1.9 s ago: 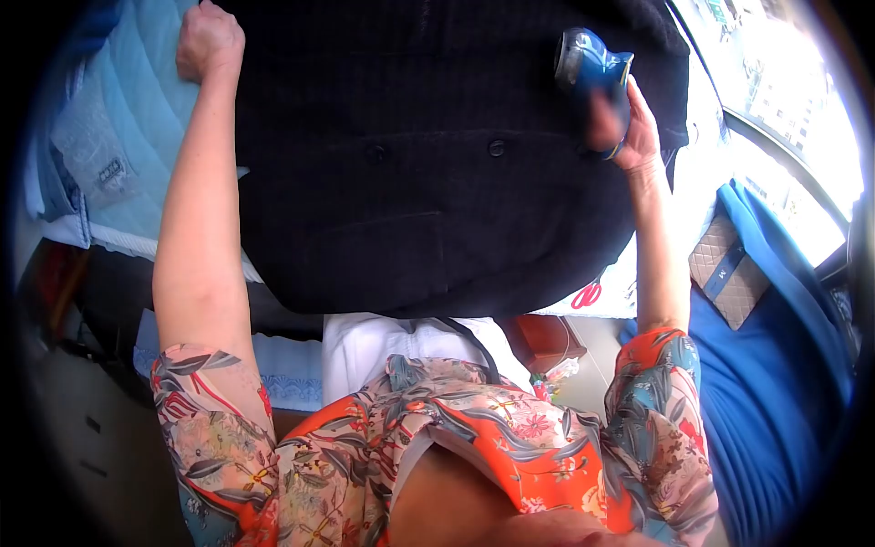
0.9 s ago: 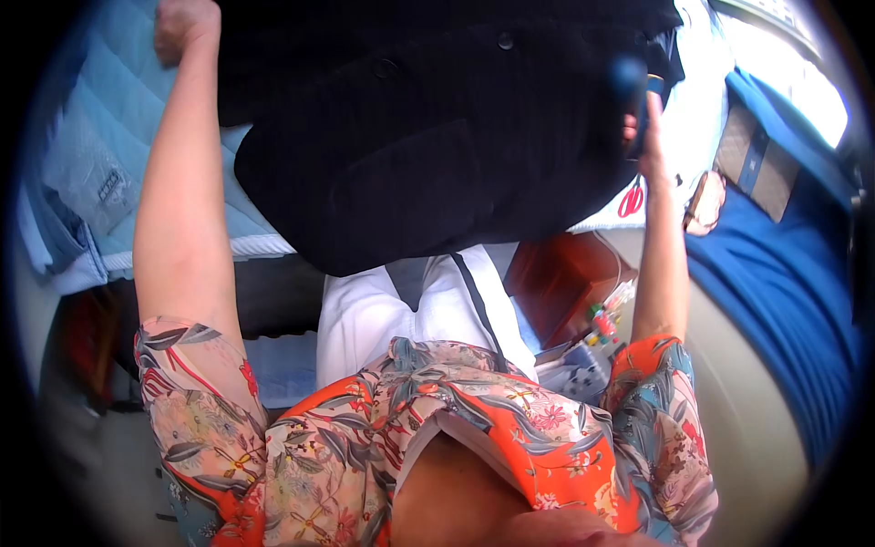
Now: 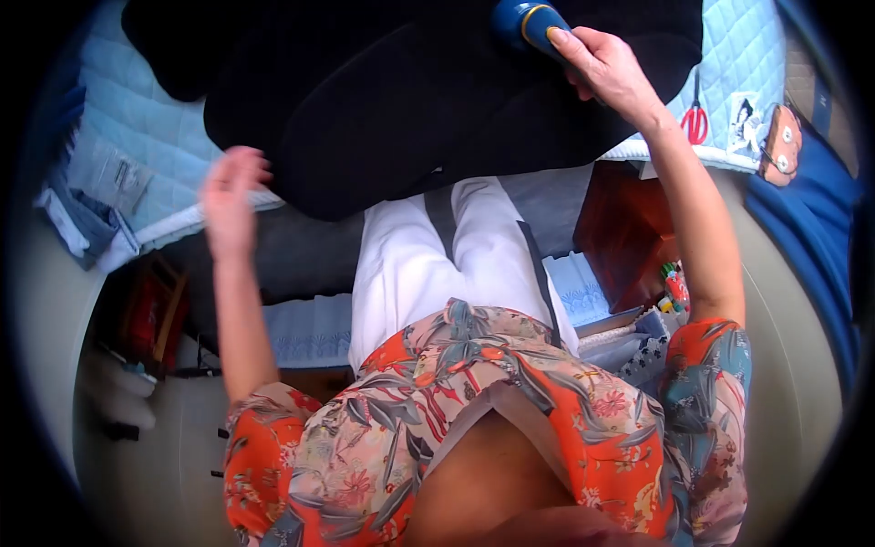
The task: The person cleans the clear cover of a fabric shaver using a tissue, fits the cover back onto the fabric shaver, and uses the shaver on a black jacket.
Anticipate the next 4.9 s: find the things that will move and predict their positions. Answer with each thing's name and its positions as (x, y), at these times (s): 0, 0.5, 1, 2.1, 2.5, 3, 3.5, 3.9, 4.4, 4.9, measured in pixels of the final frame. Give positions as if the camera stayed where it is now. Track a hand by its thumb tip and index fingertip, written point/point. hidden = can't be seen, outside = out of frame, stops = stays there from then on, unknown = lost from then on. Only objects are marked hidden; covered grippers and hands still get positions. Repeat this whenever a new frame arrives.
blue fabric shaver: (541, 30) (522, 65) outside (290, 142) (298, 64) (388, 46) outside outside outside outside
black jacket: (431, 66) (436, 70) (441, 75) (384, 16) (408, 14) (415, 12) (421, 8) outside stops
left hand: (251, 162)/(251, 149) (423, 191)/(405, 195) (447, 242)/(431, 223) (236, 160)/(235, 142) (240, 154)/(240, 137) (229, 132)/(229, 117) (220, 113)/(228, 103) stops
right hand: (550, 37)/(560, 57) (532, 73)/(549, 94) (506, 8)/(515, 36) (283, 155)/(329, 146) (291, 76)/(339, 68) (390, 54)/(430, 65) outside/(634, 0) outside unknown

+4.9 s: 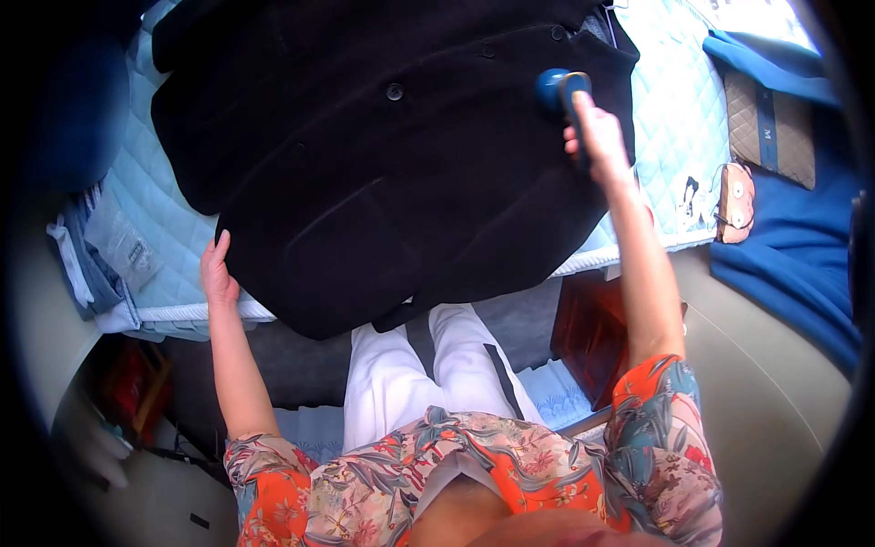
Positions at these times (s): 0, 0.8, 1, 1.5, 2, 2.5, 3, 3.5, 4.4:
blue fabric shaver: (569, 100) (472, 116) (537, 91) (456, 131) (429, 136) (285, 194) (324, 248) (347, 289) (484, 133)
black jacket: (396, 137) (380, 136) (378, 140) (370, 158) (401, 167) (407, 167) (404, 172) (403, 184) (388, 205)
left hand: (224, 232)/(232, 223) (225, 234)/(233, 225) (225, 233)/(233, 225) (272, 288)/(274, 272) (317, 304)/(318, 290) (321, 315)/(320, 295) (308, 321)/(307, 305) (302, 306)/(296, 293) (275, 283)/(275, 276)
right hand: (578, 92)/(568, 119) (487, 109)/(488, 138) (549, 84)/(538, 113) (463, 126)/(470, 154) (436, 137)/(445, 165) (284, 206)/(315, 216) (325, 262)/(358, 269) (343, 301)/(372, 294) (486, 133)/(495, 161)

